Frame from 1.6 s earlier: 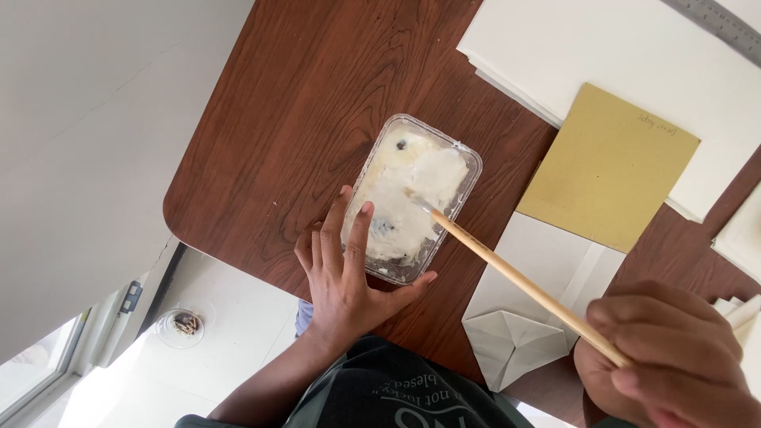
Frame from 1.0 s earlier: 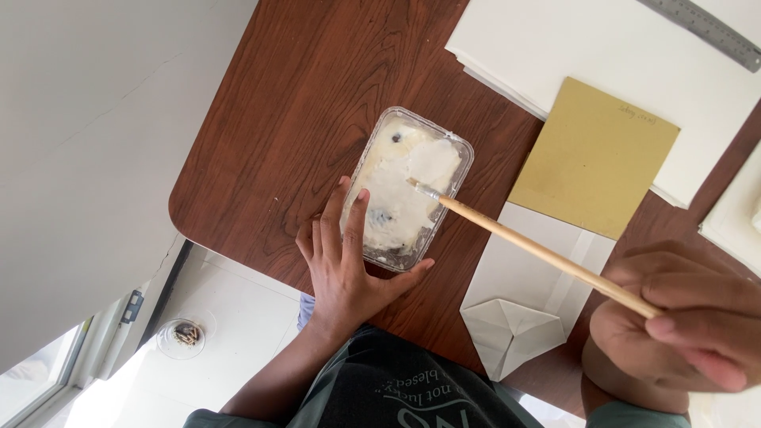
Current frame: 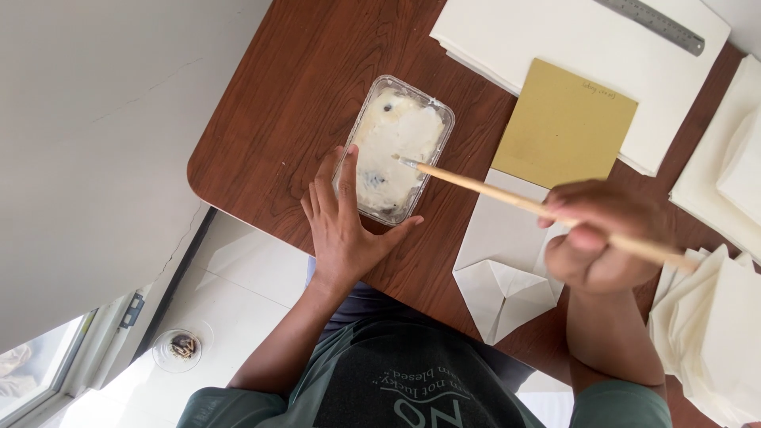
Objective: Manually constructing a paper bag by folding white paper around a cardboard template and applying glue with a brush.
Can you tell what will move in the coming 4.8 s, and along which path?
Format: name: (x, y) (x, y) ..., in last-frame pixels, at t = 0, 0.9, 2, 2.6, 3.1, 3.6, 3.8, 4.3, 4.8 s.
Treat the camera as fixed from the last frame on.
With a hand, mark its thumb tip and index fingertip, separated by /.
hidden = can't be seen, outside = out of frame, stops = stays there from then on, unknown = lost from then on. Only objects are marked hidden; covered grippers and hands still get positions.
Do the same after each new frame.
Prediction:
wooden glue brush: (529, 206) (523, 214) (749, 160) (678, 209) (743, 245) (689, 269) (666, 283) (643, 325) (653, 330)
white paper bag: (514, 252) (514, 252) (514, 252) (527, 247) (563, 179) (549, 178) stops
yellow cardboard template: (564, 128) (564, 128) (564, 128) (567, 137) (514, 92) hidden hidden hidden hidden
left hand: (424, 219)/(353, 150) (423, 215)/(355, 147) (488, 268)/(495, 224) (556, 213)/(560, 151) (558, 187)/(583, 165) (529, 234)/(557, 196) (533, 220)/(561, 193) (527, 215)/(560, 193) (528, 215)/(561, 193)
right hand: (587, 237)/(564, 207) (511, 220)/(492, 194) outside/(752, 156) (719, 220)/(691, 213) outside (716, 274)/(691, 269) (681, 291)/(660, 281) (648, 329)/(601, 310) (651, 330)/(614, 317)

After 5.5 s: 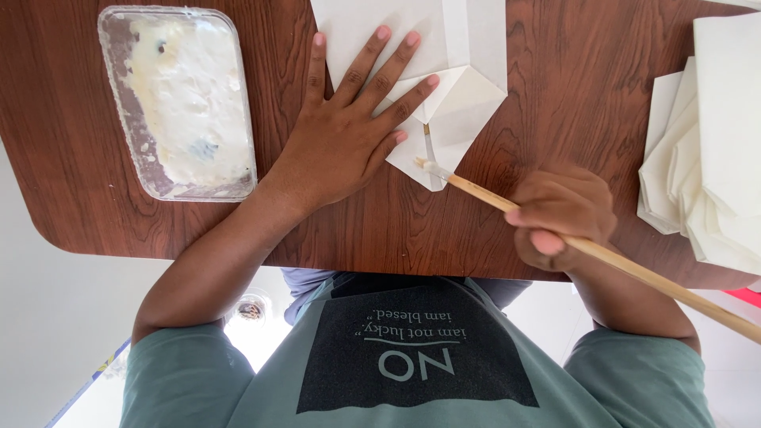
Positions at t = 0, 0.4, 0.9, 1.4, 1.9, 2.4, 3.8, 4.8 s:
wooden glue brush: (577, 241) (589, 254) (578, 252) (570, 250) (563, 268) (574, 250) (611, 221) (609, 220)
white paper bag: (419, 57) (419, 57) (419, 57) (419, 57) (419, 57) (419, 57) (419, 57) (411, 71)
left hand: (409, 125)/(440, 77) (409, 125)/(438, 74) (409, 126)/(437, 76) (409, 126)/(439, 77) (412, 126)/(441, 76) (408, 125)/(440, 75) (419, 131)/(439, 77) (422, 117)/(430, 68)
right hand: (545, 245)/(518, 218) (565, 261)/(534, 235) (554, 258)/(527, 228) (525, 246)/(507, 215) (495, 250)/(491, 220) (511, 241)/(497, 216) (590, 209)/(562, 201) (529, 220)/(501, 205)

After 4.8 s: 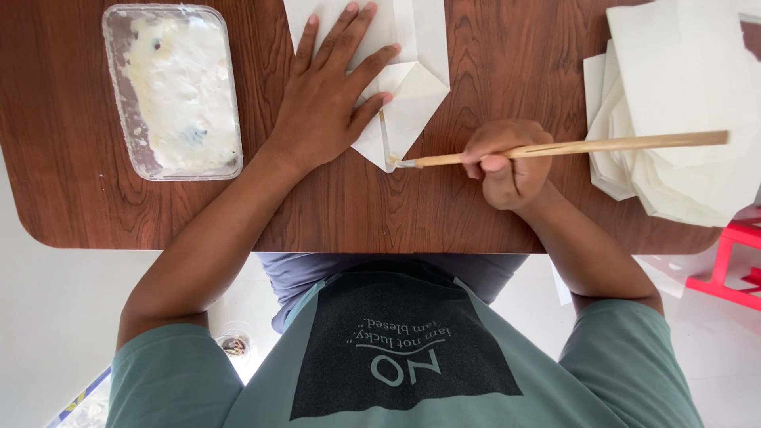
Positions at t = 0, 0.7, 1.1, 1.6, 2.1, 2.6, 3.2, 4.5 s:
wooden glue brush: (553, 149) (521, 186) (529, 183) (543, 174) (527, 180) (493, 176) (543, 177) (541, 184)
right hand: (487, 158)/(464, 154) (469, 186)/(454, 175) (475, 185)/(455, 176) (521, 179)/(487, 169) (493, 182)/(467, 173) (451, 176)/(433, 171) (498, 180)/(474, 168) (481, 192)/(461, 183)

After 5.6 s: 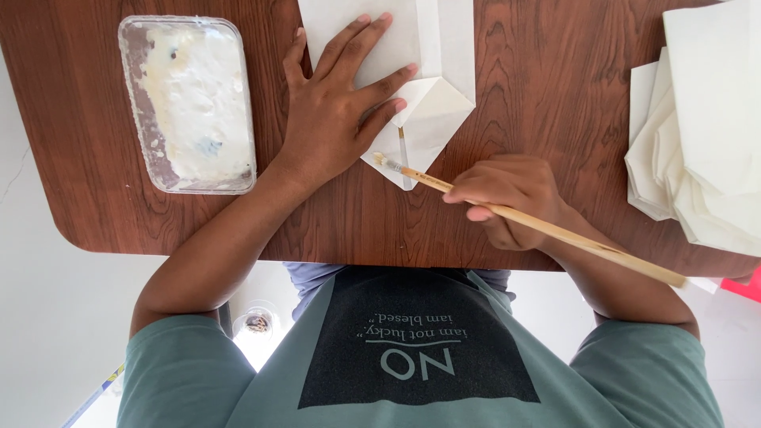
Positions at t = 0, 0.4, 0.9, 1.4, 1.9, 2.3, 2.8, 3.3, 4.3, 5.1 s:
wooden glue brush: (517, 216) (529, 215) (571, 225) (587, 162) (570, 227) (580, 201) (550, 208) (563, 205) (496, 184) (218, 148)
left hand: (405, 96)/(418, 71) (403, 95)/(418, 68) (404, 96)/(417, 69) (403, 95)/(415, 69) (403, 94)/(415, 68) (403, 94)/(415, 67) (405, 97)/(417, 68) (400, 92)/(415, 70) (380, 214)/(384, 212) (133, 189)/(141, 186)
right hand: (474, 212)/(450, 198) (479, 211)/(458, 198) (506, 226)/(481, 210) (525, 157)/(502, 155) (501, 222)/(477, 216) (523, 206)/(493, 198) (508, 205)/(477, 185) (497, 199)/(475, 192) (445, 202)/(448, 193) (326, 80)/(321, 68)

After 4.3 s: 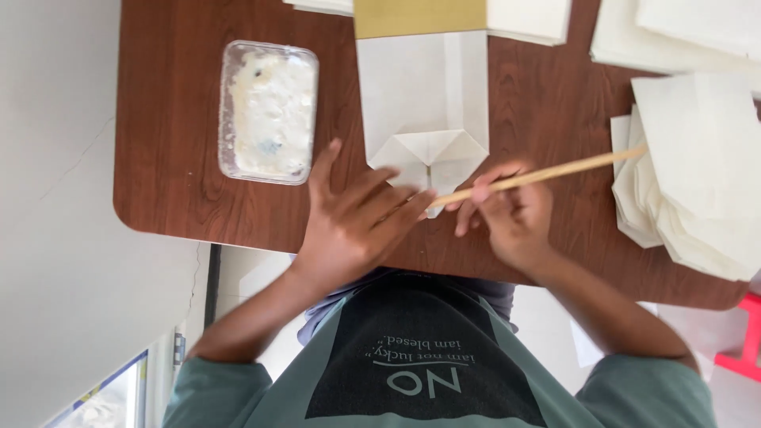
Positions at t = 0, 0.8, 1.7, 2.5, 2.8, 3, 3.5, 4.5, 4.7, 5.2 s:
wooden glue brush: (517, 181) (272, 144) (276, 134) stops
white paper bag: (424, 117) (424, 117) (424, 117) (412, 130) (413, 136) (413, 136) (410, 132) (412, 134) stops
left hand: (423, 201)/(431, 194) (210, 176)/(218, 173) (344, 199)/(349, 199) (422, 209)/(413, 189) (415, 203)/(404, 196) (412, 201)/(404, 198) (403, 199)/(427, 185) (417, 204)/(411, 162) (417, 203)/(401, 155) (416, 207)/(420, 195)
right hand: (478, 191)/(478, 188) (384, 104)/(379, 97) (430, 198)/(432, 198) (434, 198)/(436, 195) (452, 204)/(461, 196) (449, 193)/(460, 194) (440, 174)/(457, 165) (426, 185)/(443, 140) (429, 181)/(441, 154) (449, 223)/(446, 206)

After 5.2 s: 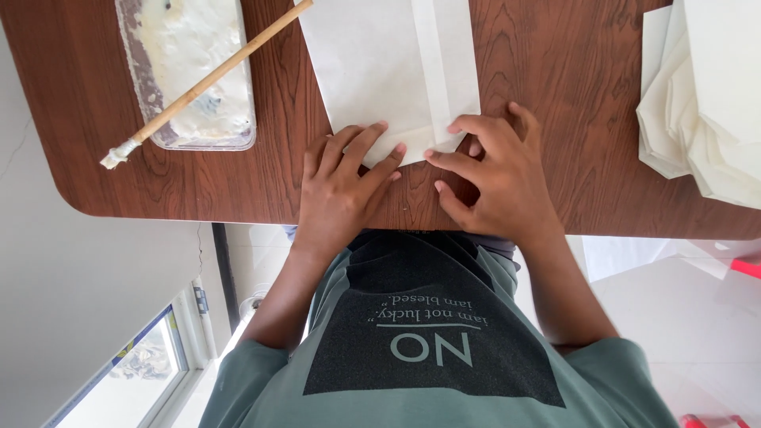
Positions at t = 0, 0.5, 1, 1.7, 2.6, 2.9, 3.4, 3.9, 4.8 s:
white paper bag: (392, 69) (393, 75) (434, 129) (476, 192) (618, 103) (746, 74) (568, 55) (484, 53) outside
yellow cardboard template: hidden outside (380, 26) (207, 72) (34, 162) (241, 106) outside stops
left hand: (396, 162)/(399, 149) (399, 175)/(399, 168) (446, 240)/(440, 218) (308, 233)/(309, 170) outside (147, 171)/(145, 150) (446, 232)/(410, 144) (429, 169)/(424, 165) (593, 123)/(583, 118)
right hand: (436, 179)/(432, 160) (425, 215)/(416, 217) (464, 192)/(418, 190) (516, 262)/(491, 253) (696, 226)/(692, 208) (630, 195)/(674, 149) (503, 212)/(520, 164) (483, 170)/(482, 164) (732, 224)/(697, 232)

